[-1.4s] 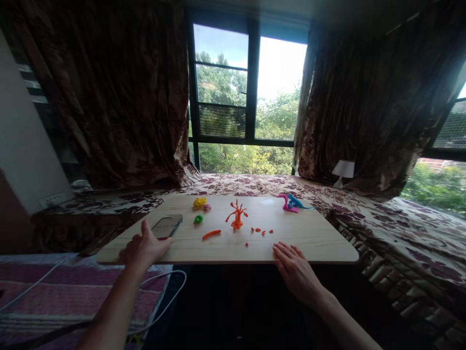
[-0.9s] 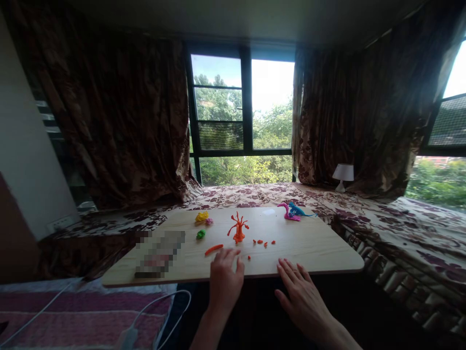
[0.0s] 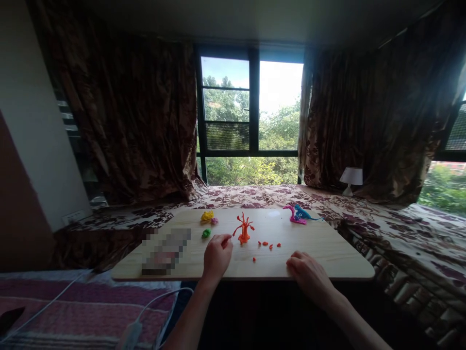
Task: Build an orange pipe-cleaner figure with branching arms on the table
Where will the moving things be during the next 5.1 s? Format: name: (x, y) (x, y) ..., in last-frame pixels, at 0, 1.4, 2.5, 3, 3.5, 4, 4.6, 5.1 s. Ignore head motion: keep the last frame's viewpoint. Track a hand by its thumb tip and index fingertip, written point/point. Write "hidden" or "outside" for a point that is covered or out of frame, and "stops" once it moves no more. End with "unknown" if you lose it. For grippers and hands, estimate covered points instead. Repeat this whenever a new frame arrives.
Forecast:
left hand: (231, 240)/(234, 237) (231, 231)/(236, 229) (236, 234)/(238, 233) stops
right hand: (293, 265)/(288, 270) (267, 254)/(264, 252) (258, 247)/(255, 243) (254, 243)/(251, 240) (256, 229)/(252, 226) (240, 230)/(238, 233) stops

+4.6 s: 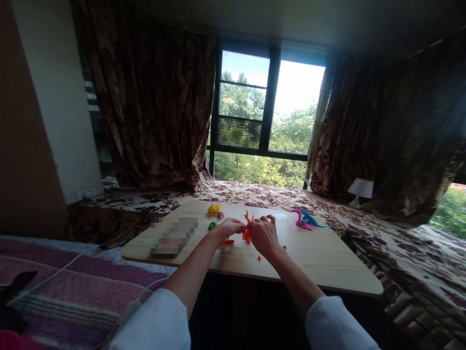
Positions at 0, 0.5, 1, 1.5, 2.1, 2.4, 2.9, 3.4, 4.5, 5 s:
left hand: (250, 227)/(247, 230) (249, 228)/(248, 230) (249, 228)/(247, 230) (243, 229)/(241, 229) (248, 237)/(249, 238) (249, 234)/(250, 234) (248, 231)/(250, 231) (250, 233)/(251, 232) (247, 236)/(247, 230) (246, 231)/(247, 229)
right hand: (252, 228)/(249, 231) (251, 227)/(250, 230) (252, 228)/(248, 227) (275, 228)/(269, 224) (296, 249)/(291, 245) stops

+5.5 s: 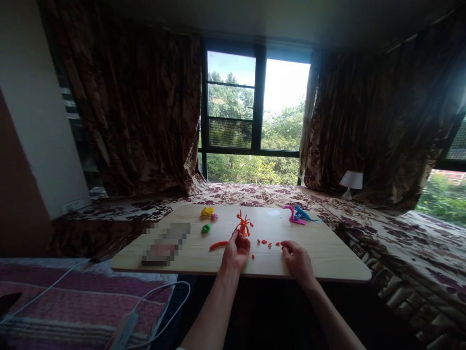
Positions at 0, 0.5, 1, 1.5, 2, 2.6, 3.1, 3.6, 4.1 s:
small orange piece: (253, 257) (253, 257) (253, 257) (253, 257) (253, 257) (254, 244) (252, 233) (249, 235) hidden
left hand: (239, 233)/(239, 230) (236, 233)/(239, 231) (239, 231)/(239, 231) (232, 250)/(232, 246) (232, 230)/(231, 227) (246, 233)/(246, 236) (247, 232)/(248, 235) stops
right hand: (287, 247)/(280, 244) (286, 247)/(280, 244) (286, 247)/(280, 245) (285, 248)/(280, 244) (261, 256)/(256, 251) (257, 244)/(253, 244) (255, 235)/(253, 232) stops

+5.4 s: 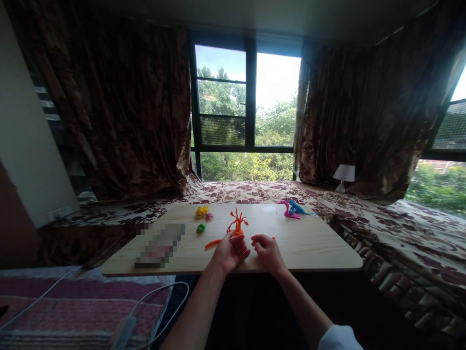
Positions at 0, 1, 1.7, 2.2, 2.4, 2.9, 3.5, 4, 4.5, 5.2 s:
left hand: (236, 233)/(242, 236) (238, 233)/(239, 237) (242, 250)/(243, 242) (249, 251)/(243, 239) (254, 248)/(249, 236) (249, 250)/(243, 237) (248, 248)/(241, 235) (249, 242)/(244, 230) (245, 246)/(245, 237) (244, 248)/(245, 239)
right hand: (257, 243)/(251, 240) (257, 244)/(251, 240) (257, 244)/(251, 239) (257, 243)/(251, 240) (257, 244)/(251, 239) (257, 244)/(251, 240) (257, 243)/(252, 240) (265, 237)/(260, 233) (277, 235)/(273, 233) (281, 257)/(275, 249)

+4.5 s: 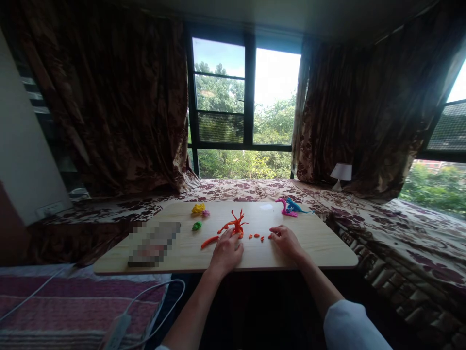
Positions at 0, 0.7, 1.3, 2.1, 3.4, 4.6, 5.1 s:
right hand: (273, 234)/(269, 231) (277, 256)/(271, 248) (272, 268)/(274, 246) (287, 291)/(278, 255) (282, 283)/(271, 251) (282, 281)/(269, 252) (292, 289)/(278, 258)

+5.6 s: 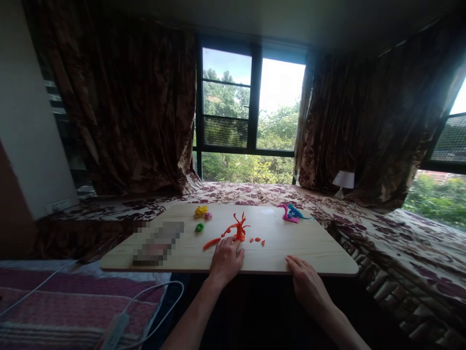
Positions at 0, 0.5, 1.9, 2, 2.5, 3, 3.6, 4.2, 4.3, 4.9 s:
left hand: (242, 250)/(243, 242) (242, 247)/(244, 241) (242, 235)/(242, 236) (242, 235)/(243, 237) (241, 234)/(244, 239) (241, 236)/(243, 238) (242, 236)/(243, 238) (236, 241)/(241, 234) stops
right hand: (301, 279)/(286, 260) (273, 246)/(269, 245) (253, 237)/(249, 235) (253, 238)/(249, 235) (244, 237)/(245, 233) (244, 235)/(240, 236) (245, 233)/(240, 235) (240, 232)/(241, 237) stops

